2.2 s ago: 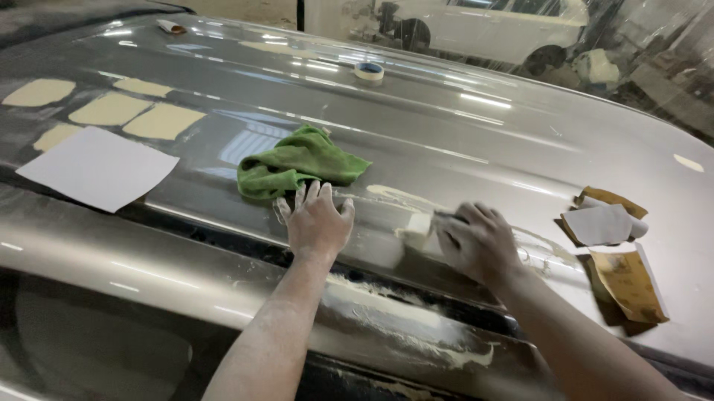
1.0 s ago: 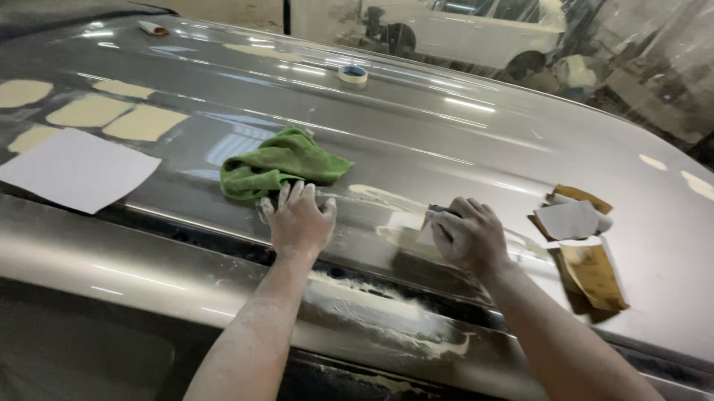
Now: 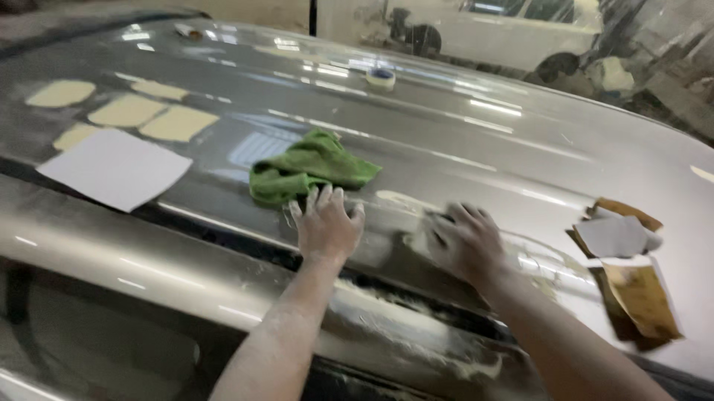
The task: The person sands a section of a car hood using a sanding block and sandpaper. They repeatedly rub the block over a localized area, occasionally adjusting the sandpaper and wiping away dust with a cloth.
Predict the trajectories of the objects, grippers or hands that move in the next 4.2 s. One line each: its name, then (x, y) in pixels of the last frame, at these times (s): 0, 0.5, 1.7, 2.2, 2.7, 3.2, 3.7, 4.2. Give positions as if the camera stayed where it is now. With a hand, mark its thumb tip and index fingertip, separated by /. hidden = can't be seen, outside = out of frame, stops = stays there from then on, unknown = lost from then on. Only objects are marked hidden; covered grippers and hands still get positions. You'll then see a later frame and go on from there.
sanding block wrapped in sandpaper: (435, 231) (430, 227) (447, 244) (431, 232) (563, 249) (555, 245) (533, 238) (491, 220)
left hand: (358, 210)/(338, 192) (357, 207)/(340, 193) (358, 208)/(340, 190) (355, 206)/(339, 192) (359, 207)/(338, 186) (496, 306)/(443, 248) (538, 303)/(514, 285) (517, 221)/(488, 177)
right hand: (432, 235)/(431, 230) (428, 229)/(429, 226) (431, 239)/(433, 232) (428, 233)/(430, 226) (588, 220)/(556, 214) (578, 220)/(557, 211) (558, 221)/(536, 211) (514, 225)/(495, 203)

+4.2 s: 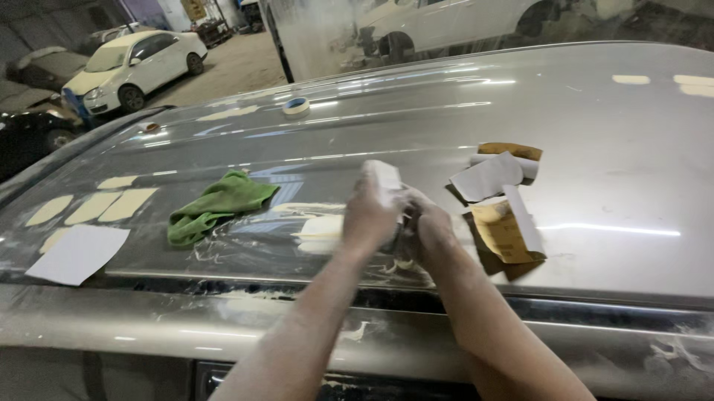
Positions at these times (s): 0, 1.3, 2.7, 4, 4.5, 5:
sanding block wrapped in sandpaper: (387, 198) (342, 221) (331, 251) (323, 219) (343, 238) (366, 240)
folded yellow-backed sandpaper sheet: (507, 228) (507, 228) (507, 228) (507, 228) (507, 228) (542, 230)
left hand: (401, 192)/(368, 161) (314, 215)/(323, 208) (329, 219)/(321, 213) (340, 236)/(316, 201) (344, 258)/(347, 208) (379, 255)/(377, 208)
right hand: (410, 195)/(395, 181) (355, 243)/(352, 210) (353, 255)/(355, 208) (364, 267)/(336, 245) (405, 203)/(404, 184) (466, 236)/(473, 217)

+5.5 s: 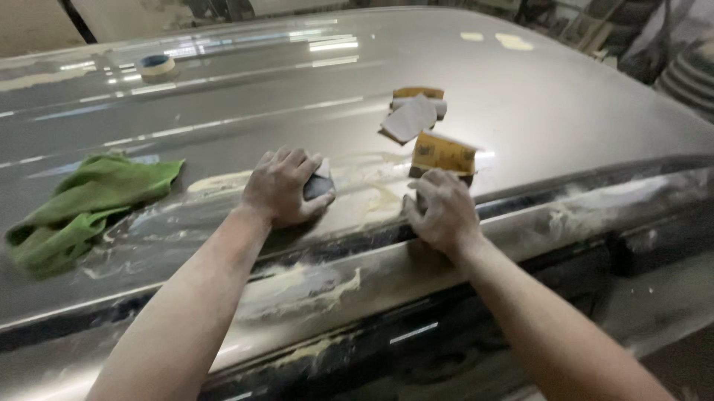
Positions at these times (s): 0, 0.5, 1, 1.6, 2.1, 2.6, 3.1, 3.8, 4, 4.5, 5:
sanding block wrapped in sandpaper: (312, 184) (322, 182) (318, 194) (330, 176) (327, 183) (322, 191) (343, 177) (329, 185) (331, 182) (304, 193) (314, 190)
left hand: (335, 196)/(320, 156) (341, 199)/(328, 161) (343, 199)/(328, 162) (353, 187)/(334, 151) (350, 190)/(333, 156) (351, 195)/(335, 156) (359, 188)/(346, 150) (353, 190)/(339, 153) (350, 189)/(337, 150) (327, 200)/(315, 160) (338, 197)/(326, 157)

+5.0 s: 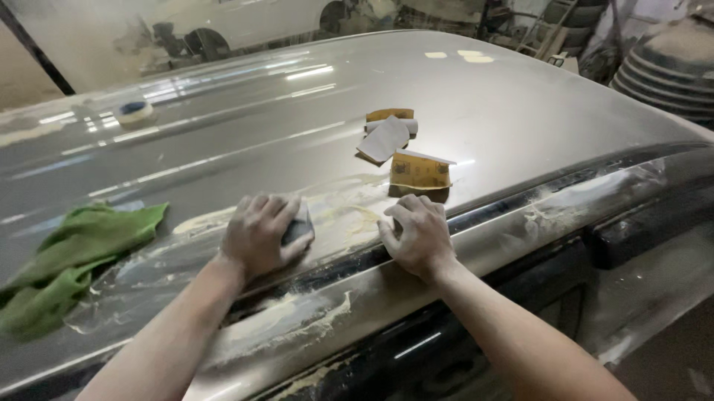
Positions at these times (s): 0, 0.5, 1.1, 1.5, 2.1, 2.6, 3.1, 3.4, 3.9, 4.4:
sanding block wrapped in sandpaper: (293, 226) (322, 206) (310, 220) (296, 220) (147, 240) (151, 238) (155, 239) (151, 243) (147, 248) (142, 254)
left hand: (318, 230)/(303, 193) (339, 215)/(322, 181) (335, 222)/(320, 185) (325, 221)/(302, 194) (72, 219)/(115, 208) (84, 208)/(117, 204) (87, 199)/(121, 199) (76, 198)/(112, 194) unknown
right hand: (384, 223)/(391, 218) (386, 221)/(391, 216) (384, 221)/(390, 218) (386, 218)/(391, 216) (368, 225)/(375, 206) (257, 294)/(276, 241) (325, 253)/(333, 216) (332, 242)/(335, 232) (308, 250)/(315, 241) (308, 254)/(313, 245)

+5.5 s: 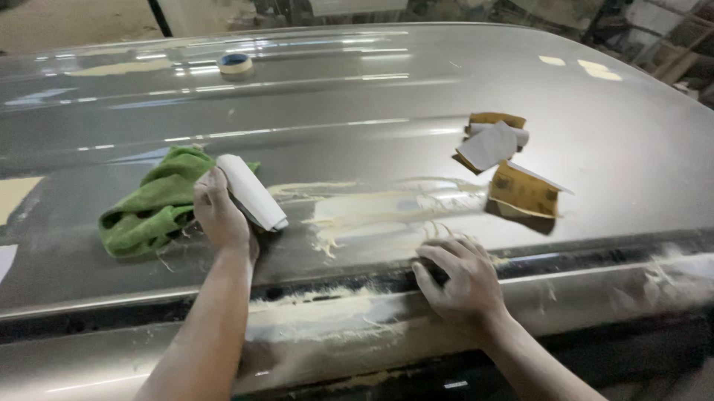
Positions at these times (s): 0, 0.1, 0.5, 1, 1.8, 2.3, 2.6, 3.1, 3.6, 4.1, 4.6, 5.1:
sanding block wrapped in sandpaper: (250, 195) (251, 195) (258, 208) (321, 239) (380, 256) (374, 251) (370, 253) (382, 269) (372, 254) (357, 256) (356, 268) (346, 247)
left hand: (214, 171)/(227, 178) (209, 168)/(223, 171) (219, 188)/(230, 185) (274, 215)/(284, 213) (389, 288)/(381, 228) (379, 278)/(370, 228) (358, 287)/(355, 231) (361, 302)/(354, 252) (337, 278)/(354, 238) (320, 272)/(337, 237) (309, 293)/(328, 250) (312, 276)/(326, 235)
right hand: (419, 267)/(422, 251) (422, 269)/(424, 252) (424, 281)/(426, 261) (398, 309)/(408, 249) (395, 244)/(385, 230) (383, 291)/(381, 222) (383, 288)/(383, 222) (392, 297)/(397, 240) (385, 279)/(392, 232) (369, 283)/(375, 232) (368, 288)/(369, 235) (361, 279)/(364, 233)

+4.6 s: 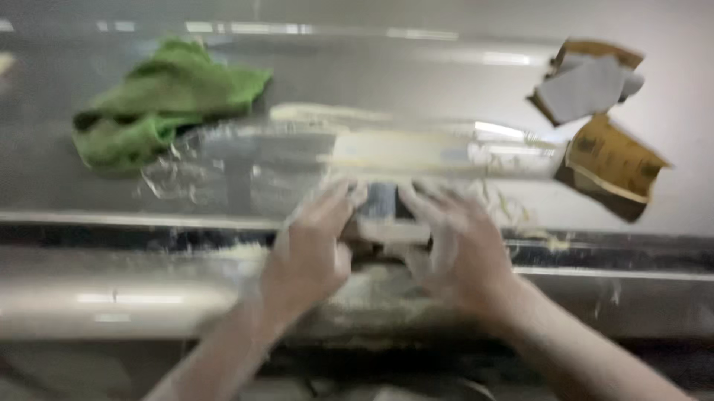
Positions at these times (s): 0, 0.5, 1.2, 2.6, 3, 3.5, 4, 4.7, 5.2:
sanding block wrapped in sandpaper: (385, 215) (377, 188) (363, 186) (361, 209) (379, 191) (406, 217) (410, 199) (531, 125) (540, 126)
left hand: (326, 234)/(355, 188) (331, 217)/(354, 170) (324, 216)/(349, 168) (301, 235)/(339, 188) (327, 220)/(363, 178) (346, 233)/(378, 187) (363, 216)/(395, 174) (458, 269)/(414, 172) (482, 273)/(426, 221)
right hand: (395, 239)/(408, 177) (388, 227)/(401, 173) (376, 230)/(391, 169) (381, 235)/(385, 174) (399, 236)/(388, 196) (405, 239)/(420, 174) (420, 235)/(431, 170) (567, 144)/(540, 136) (583, 149)/(541, 124)

